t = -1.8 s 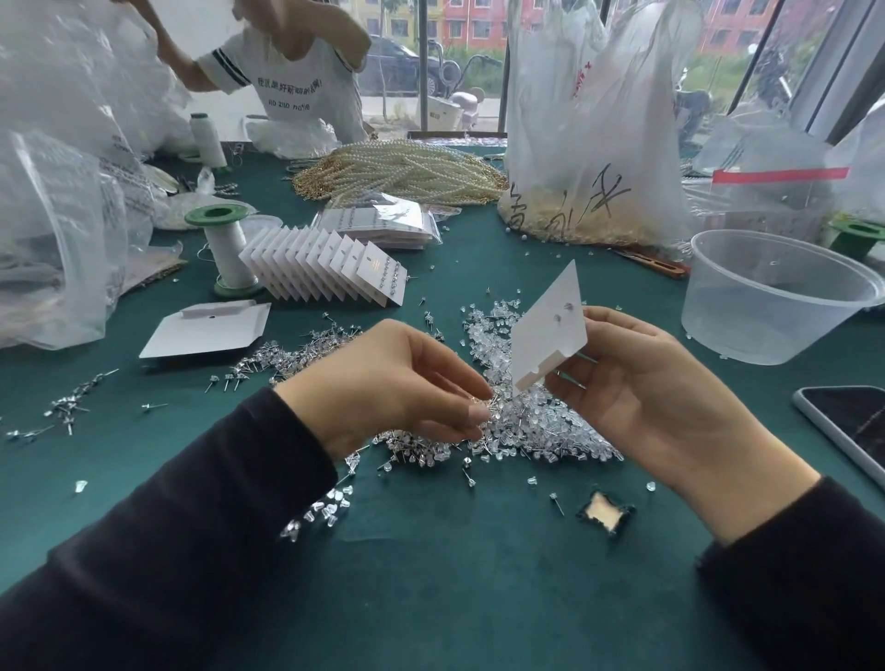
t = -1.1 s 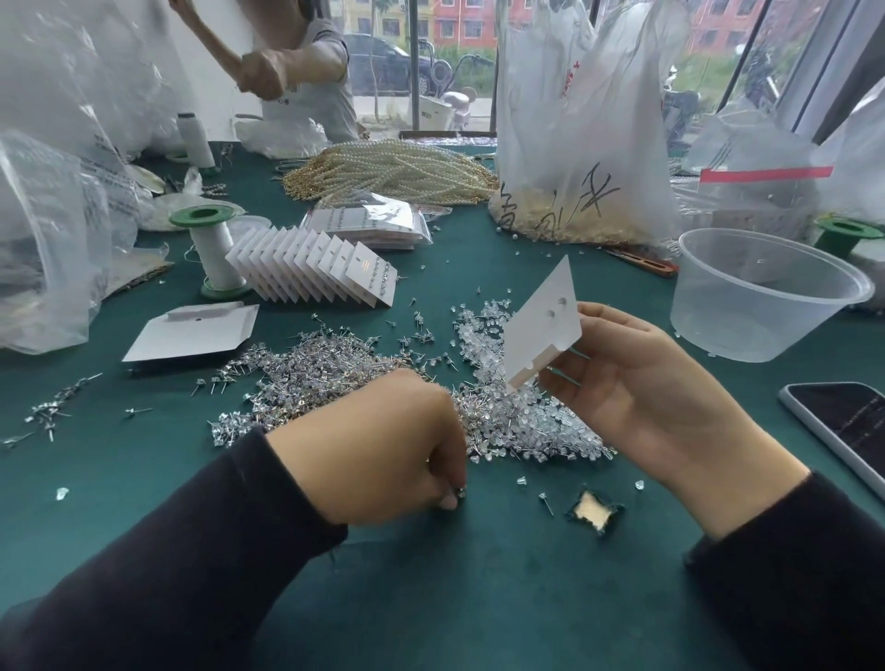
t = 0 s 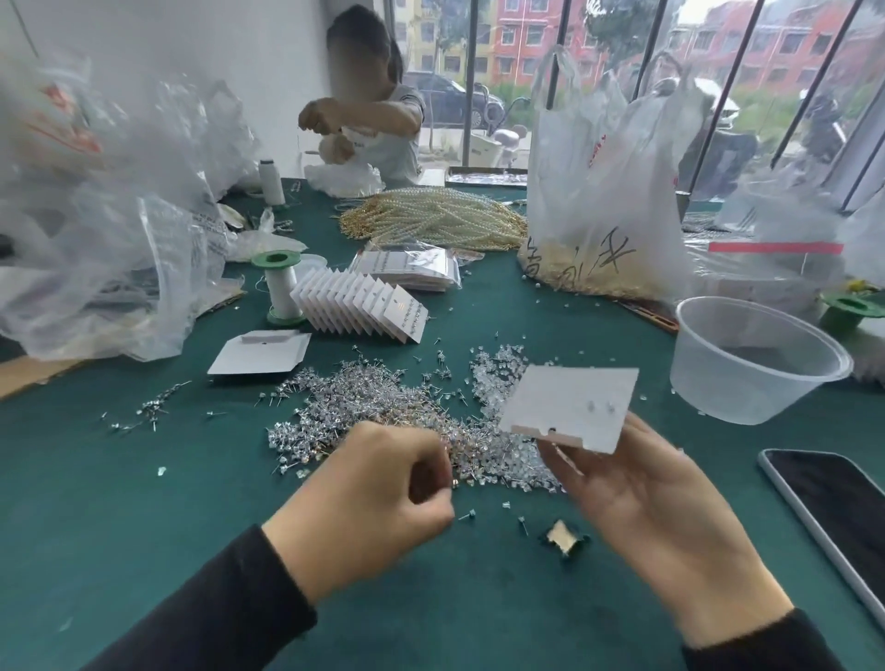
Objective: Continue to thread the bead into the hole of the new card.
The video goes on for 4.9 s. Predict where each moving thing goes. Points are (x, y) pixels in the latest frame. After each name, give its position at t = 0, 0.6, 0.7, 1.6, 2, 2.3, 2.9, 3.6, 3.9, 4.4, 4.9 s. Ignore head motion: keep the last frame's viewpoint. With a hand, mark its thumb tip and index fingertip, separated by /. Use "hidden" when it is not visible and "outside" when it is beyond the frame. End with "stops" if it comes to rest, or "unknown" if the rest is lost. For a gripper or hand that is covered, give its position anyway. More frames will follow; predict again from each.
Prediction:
white earring display card: (570, 407) (560, 467) (564, 467) (555, 471) (557, 464) (587, 451) (522, 468) (541, 444) (540, 450) stops
left hand: (450, 492)/(446, 504) (536, 449)/(546, 449) (527, 454)/(539, 453) (525, 462)/(529, 465) (501, 445)/(505, 447) (553, 505)/(568, 514) (536, 414)/(540, 423) (505, 425)/(508, 429) (503, 429)/(508, 433) (504, 433)/(507, 436) (513, 437)/(517, 440)
right hand: (593, 419)/(554, 390) (577, 489)/(520, 450) (583, 484)/(526, 448) (574, 479)/(518, 451) (583, 472)/(540, 449) (594, 459)/(563, 444) (544, 467)/(549, 450) (578, 463)/(579, 465) (573, 465)/(574, 464) stops

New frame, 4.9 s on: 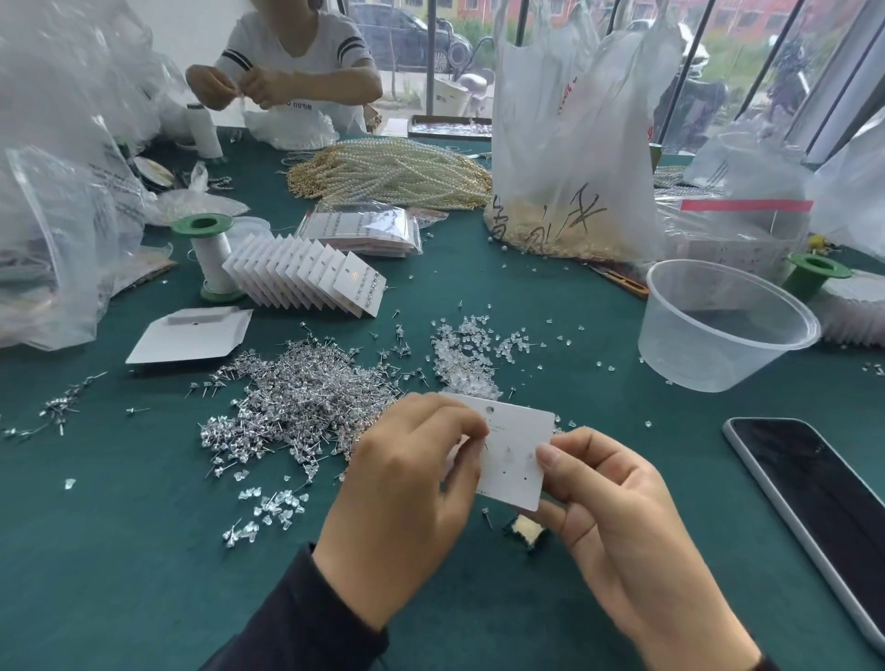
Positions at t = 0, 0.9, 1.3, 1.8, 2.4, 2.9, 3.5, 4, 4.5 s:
white earring display card: (501, 451) (475, 424) (463, 406) (406, 433) (415, 462) (410, 470) (409, 466) (406, 465) (413, 448)
left hand: (472, 431)/(478, 433) (463, 428)/(491, 423) (473, 436)/(482, 428) (402, 411)/(415, 417) (414, 439)/(408, 466) (416, 454)/(404, 485) (417, 448)/(397, 494) (414, 453)/(386, 499) (416, 447)/(395, 511)
right hand: (535, 465)/(536, 462) (498, 466)/(499, 442) (472, 430)/(468, 433) (473, 488)/(463, 485) (468, 445)/(468, 446) (432, 455)/(426, 459) stops

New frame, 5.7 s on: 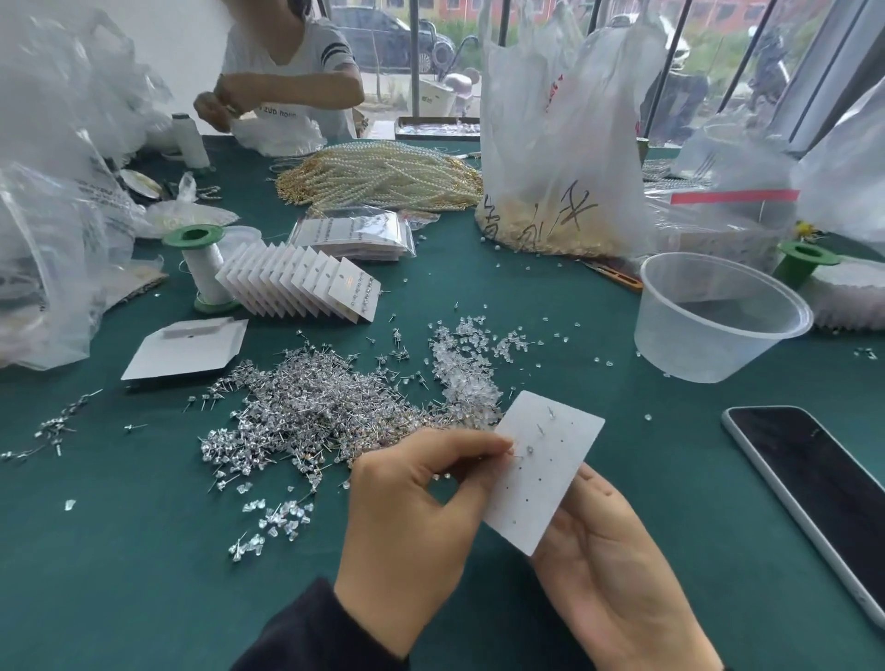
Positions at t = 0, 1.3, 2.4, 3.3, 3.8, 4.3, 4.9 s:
white earring display card: (539, 470) (541, 454) (405, 430) (413, 443) (415, 443) stops
left hand: (504, 457)/(520, 423) (513, 503)/(517, 430) (406, 426)/(427, 426) (405, 449)/(420, 471) (407, 448)/(425, 466) (416, 444)/(420, 475) (426, 456)/(431, 470)
right hand: (544, 462)/(487, 431) (525, 460)/(514, 431) (494, 505)/(483, 498) (548, 443)/(525, 423) (531, 390)/(527, 397) (483, 414)/(479, 415) (435, 459)/(431, 462)

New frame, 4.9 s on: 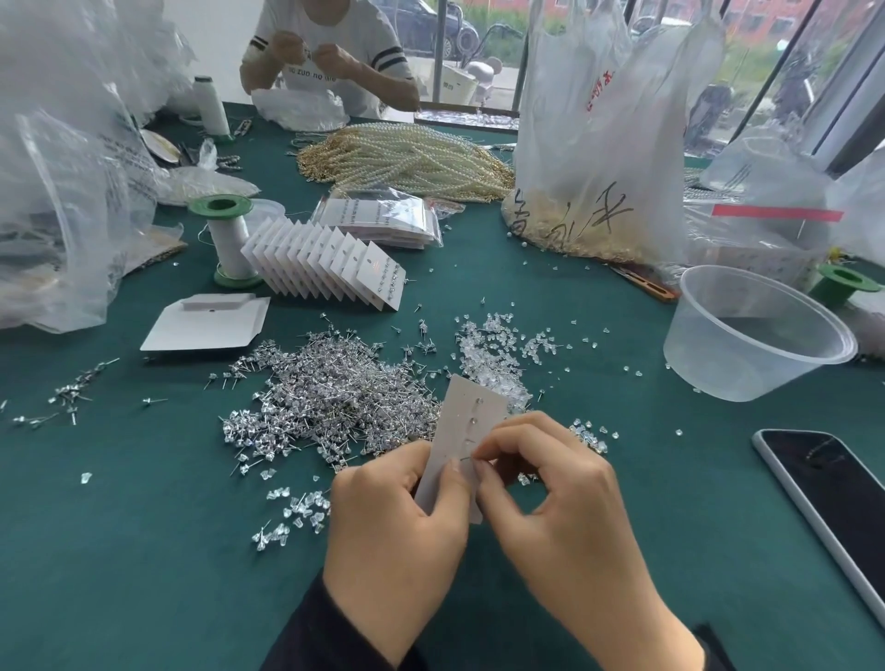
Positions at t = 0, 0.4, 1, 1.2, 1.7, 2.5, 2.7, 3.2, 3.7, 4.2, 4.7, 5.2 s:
white earring display card: (462, 444) (462, 446) (463, 443) (462, 442) (463, 444) (473, 439) (475, 441) (474, 440) (493, 418) (531, 363) (519, 424) (506, 445)
left hand: (469, 459)/(472, 473) (463, 462)/(444, 503) (463, 467)/(435, 514) (462, 469)/(433, 521) (460, 469)/(431, 521) (466, 457)/(443, 515) (470, 459)/(444, 513) (470, 448)/(453, 488) (491, 437)/(474, 481) (470, 406)/(489, 362) (527, 376)/(506, 379) (516, 395)/(496, 426)
right hand: (476, 462)/(472, 465) (474, 459)/(470, 462) (473, 460)/(467, 463) (473, 463)/(469, 466) (474, 467)/(471, 469) (481, 465)/(474, 470) (480, 466)/(474, 469) (479, 462)/(472, 468) (501, 450)/(491, 451) (532, 373)/(515, 371) (503, 398)/(511, 401) (506, 424)/(517, 436)

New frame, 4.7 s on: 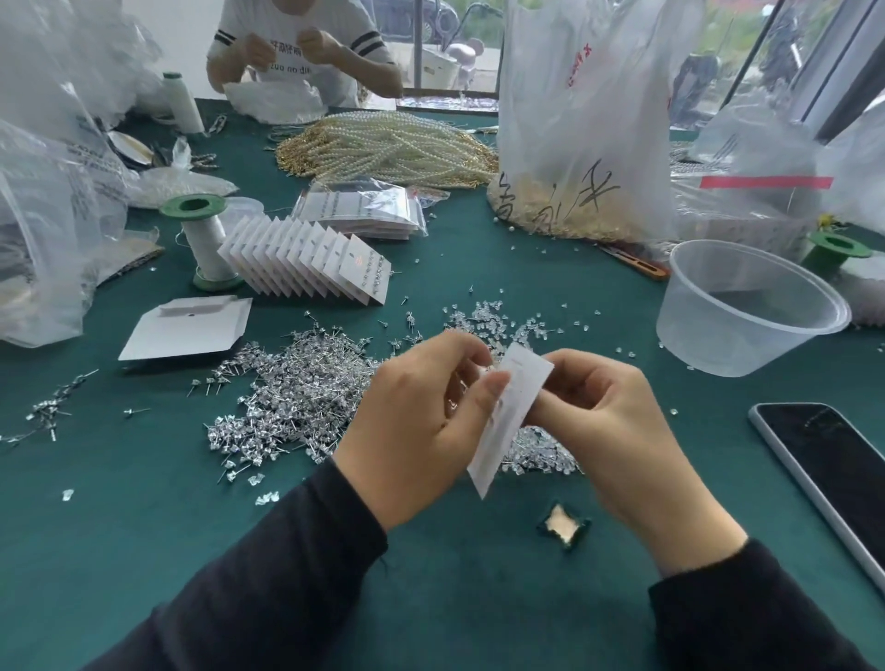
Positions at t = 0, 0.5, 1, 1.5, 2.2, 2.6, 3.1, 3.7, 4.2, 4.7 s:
white earring display card: (507, 415) (495, 437) (487, 453) (487, 475) (471, 496) (488, 456) (518, 389) (521, 377) (496, 405) (473, 419)
left hand: (513, 365)/(493, 369) (503, 385)/(484, 417) (497, 398)/(477, 427) (498, 413)/(481, 429) (484, 425)/(473, 445) (467, 432)/(432, 456) (426, 382)/(418, 339) (424, 368)/(423, 380) (444, 396)/(442, 387) (472, 374)/(483, 368)
right hand: (490, 390)/(499, 392) (494, 416)/(507, 427) (491, 421)/(489, 438) (484, 420)/(495, 453) (506, 442)/(513, 468) (491, 463)/(508, 508) (519, 384)/(502, 384) (530, 382)/(506, 386) (511, 401)/(483, 409) (487, 417)/(459, 432)

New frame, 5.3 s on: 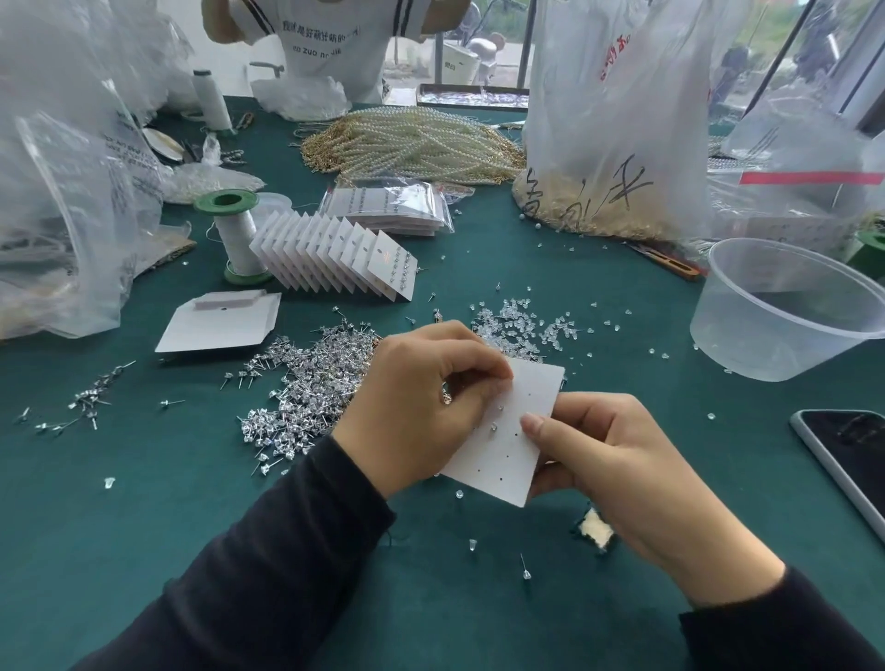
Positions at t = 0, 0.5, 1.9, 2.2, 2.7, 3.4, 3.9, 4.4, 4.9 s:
white earring display card: (503, 429) (512, 359) (513, 401) (514, 409) (506, 409) (505, 407) (511, 411) (468, 386) (477, 392)
left hand: (500, 378)/(508, 377) (524, 364)/(533, 358) (496, 367)/(514, 390) (499, 368)/(515, 393) (486, 357)/(491, 394) (494, 358)/(498, 398) (507, 364)/(483, 417) (455, 337)/(439, 384) (467, 338)/(445, 388)
right hand: (516, 416)/(495, 438) (489, 394)/(508, 397) (523, 371)/(500, 376) (528, 376)/(494, 382) (517, 366)/(542, 321) (522, 371)/(518, 371) (521, 377)/(519, 383) (461, 483)/(462, 474) (547, 422)/(550, 420)

